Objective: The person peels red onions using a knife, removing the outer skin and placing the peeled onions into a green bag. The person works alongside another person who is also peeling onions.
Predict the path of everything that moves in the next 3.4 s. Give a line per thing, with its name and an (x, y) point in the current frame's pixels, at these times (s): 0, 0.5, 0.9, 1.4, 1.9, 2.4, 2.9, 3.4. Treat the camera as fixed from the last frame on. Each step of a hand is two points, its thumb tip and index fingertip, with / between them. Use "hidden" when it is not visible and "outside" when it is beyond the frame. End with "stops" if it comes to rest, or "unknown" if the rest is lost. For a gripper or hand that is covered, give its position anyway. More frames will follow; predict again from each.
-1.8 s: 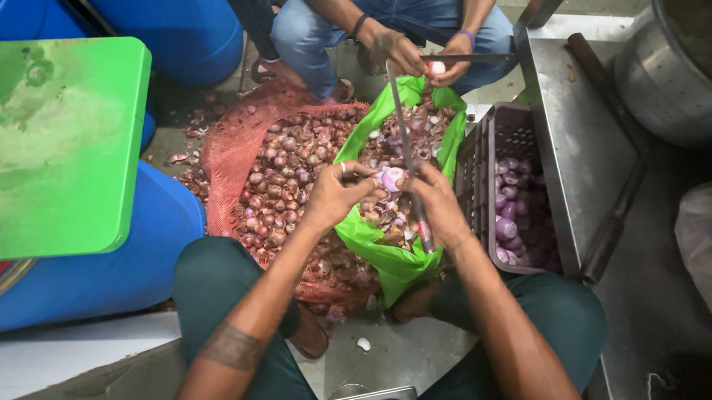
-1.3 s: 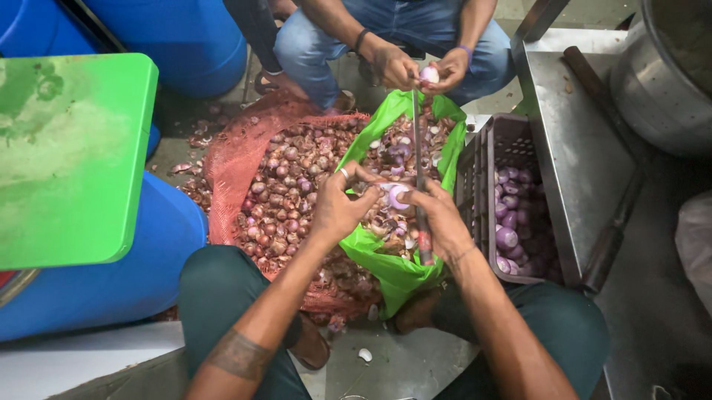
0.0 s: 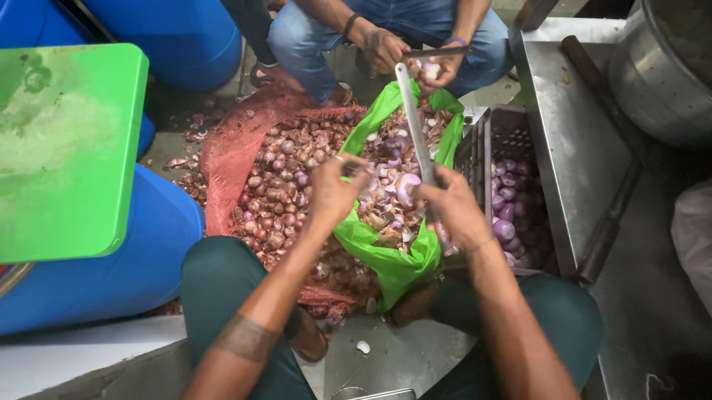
long steel knife: (423, 156) (425, 157) (423, 156) (427, 153) (425, 160) (452, 148) (527, 146) (433, 201)
red onion: (408, 188) (413, 188) (405, 187) (407, 182) (406, 188) (431, 174) hidden hidden
left hand: (364, 177)/(363, 166) (389, 201)/(401, 170) (388, 195)/(394, 178) (394, 193)/(395, 175) (371, 168)/(372, 162) (383, 218)/(403, 188) (337, 218)/(339, 205) (292, 169)/(286, 165)
right hand: (414, 190)/(412, 181) (429, 183)/(416, 180) (410, 180)/(406, 181) (412, 178)/(408, 174) (411, 189)/(406, 174) (435, 179)/(433, 164) (511, 181)/(542, 152) (446, 231)/(452, 216)

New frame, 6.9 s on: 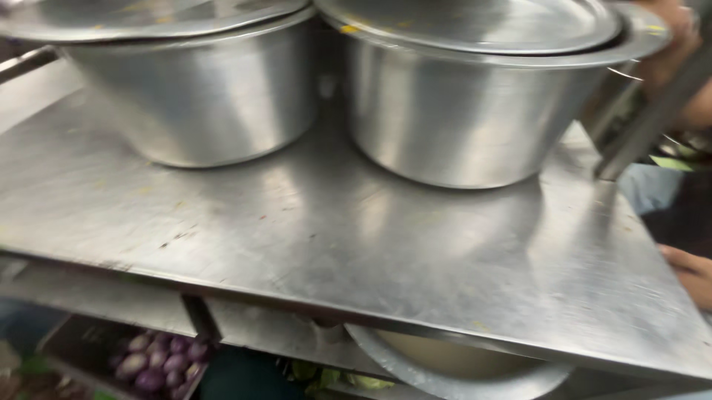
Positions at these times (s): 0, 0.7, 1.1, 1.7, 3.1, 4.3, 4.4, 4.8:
left hand: (139, 376)/(128, 368) outside outside outside outside outside outside outside
right hand: (399, 317)/(394, 310) outside outside outside outside outside outside outside

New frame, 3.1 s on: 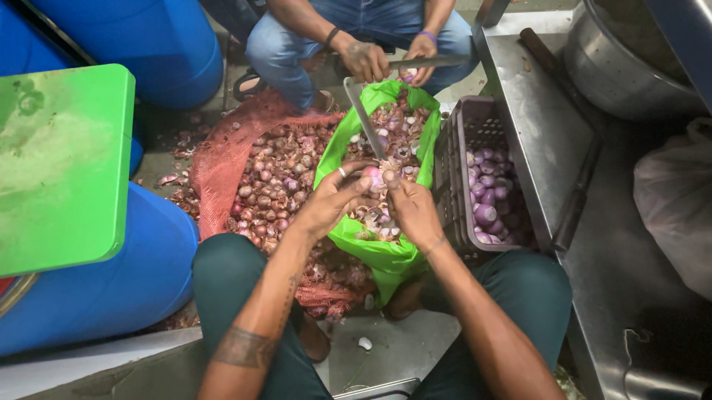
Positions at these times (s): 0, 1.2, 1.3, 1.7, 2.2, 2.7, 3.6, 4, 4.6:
long steel knife: (375, 143) (396, 149) (404, 153) (419, 142) (387, 144) (374, 152) (376, 151) (375, 154) (383, 151)
red onion: (376, 179) (383, 192) (385, 190) (383, 183) (370, 173) (374, 178) (372, 176) (373, 179) (361, 166)
left hand: (364, 180)/(374, 166) (380, 203)/(381, 181) (380, 197)/(381, 177) (382, 196)/(384, 173) (360, 176)/(370, 162) (363, 181)/(375, 168) (357, 181)/(374, 160) (358, 185)/(375, 162) (347, 170)/(360, 162)
right hand: (391, 176)/(395, 207) (389, 191)/(389, 185) (392, 188)/(392, 183) (407, 181)/(406, 175) (400, 176)/(402, 178) (388, 180)/(391, 192) (385, 184)/(387, 187) (386, 183)/(391, 199) (398, 177)/(407, 206)

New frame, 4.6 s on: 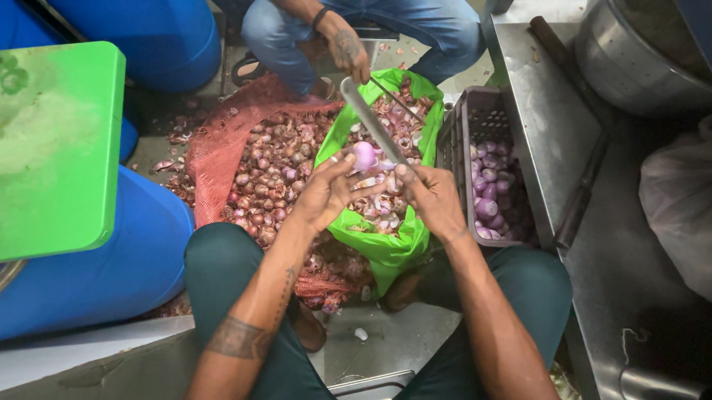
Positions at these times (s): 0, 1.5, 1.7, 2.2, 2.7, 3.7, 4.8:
long steel knife: (386, 142) (461, 115) (440, 126) (399, 145) (368, 152) (388, 144) (379, 129)
red onion: hidden hidden hidden (256, 187) (309, 160) (380, 178) (350, 159)
left hand: (349, 160)/(363, 152) (265, 197)/(250, 196) (274, 231)/(250, 224) (253, 171)/(265, 178) (292, 161)/(311, 142) (369, 191)/(380, 165) (354, 164)/(344, 143)
right hand: (401, 169)/(409, 199) (474, 138)/(454, 171) (453, 145)/(440, 171) (418, 168)/(412, 192) (392, 191)/(385, 200) (378, 199)/(390, 180) (393, 169)/(385, 191)

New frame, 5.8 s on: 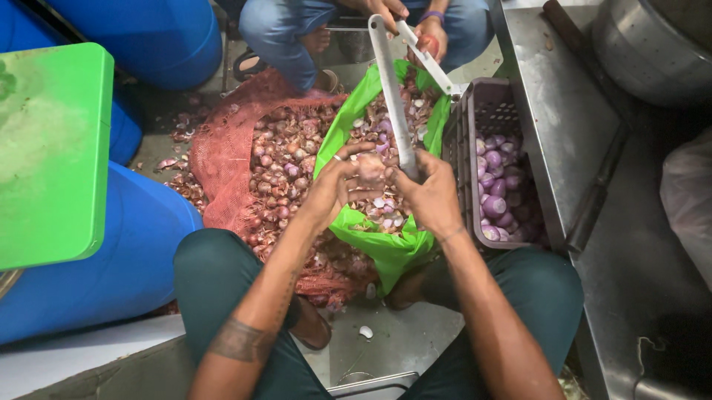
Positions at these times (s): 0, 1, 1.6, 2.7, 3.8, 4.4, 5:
long steel knife: (397, 120) (350, 140) (322, 122) (389, 131) (372, 136) (371, 134) (376, 142)
red onion: (369, 169) (351, 171) (345, 165) (364, 171) (366, 161) stops
left hand: (353, 164)/(367, 146) (343, 181)/(351, 157) (339, 176)/(343, 150) (375, 193)/(360, 155) (356, 166)/(366, 146) (368, 175)/(368, 149) (357, 175)/(365, 146)
right hand: (392, 170)/(394, 168) (373, 186)/(376, 186) (353, 189)/(352, 187) (378, 177)/(381, 177) (372, 176)/(379, 170) (390, 167)/(392, 203) (374, 175)/(384, 182)

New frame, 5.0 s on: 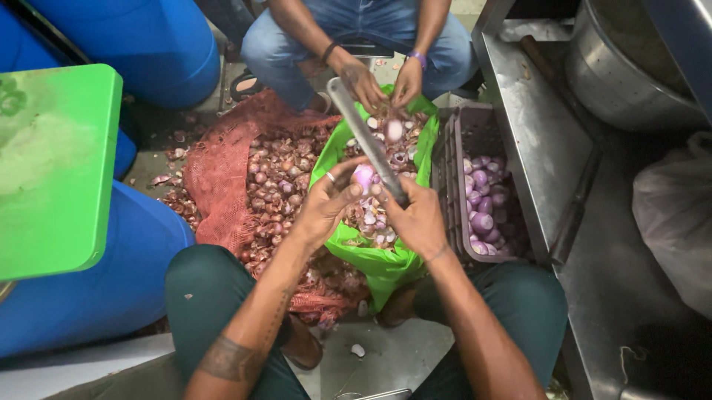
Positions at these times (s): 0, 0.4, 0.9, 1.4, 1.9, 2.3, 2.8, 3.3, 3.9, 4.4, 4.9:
long steel knife: (376, 158) (365, 163) (367, 158) (395, 151) (393, 152) (412, 151) (385, 155) (412, 151) (432, 140) (504, 130) (438, 154)
red onion: (365, 179) (366, 184) (360, 184) (358, 176) (374, 189) (372, 185) (364, 190) (360, 194) (374, 202) hidden hidden
left hand: (358, 189)/(365, 161) (358, 189)/(362, 162) (364, 198)/(357, 168) (358, 188)/(347, 168) (369, 199)/(363, 180) (357, 189)/(364, 172) (368, 194)/(371, 176) (355, 183)/(369, 177) (390, 206)/(383, 195) (450, 171)/(444, 158) (279, 197)/(274, 189)
right hand: (375, 189)/(384, 196) (374, 188)/(384, 215) (382, 187)/(387, 219) (386, 182)/(383, 185) (386, 196)/(382, 182) (391, 188)/(390, 180) (374, 197)/(376, 181) (399, 186)/(400, 177) (409, 165)/(419, 155) (464, 153)/(465, 153) (424, 184)/(424, 193)

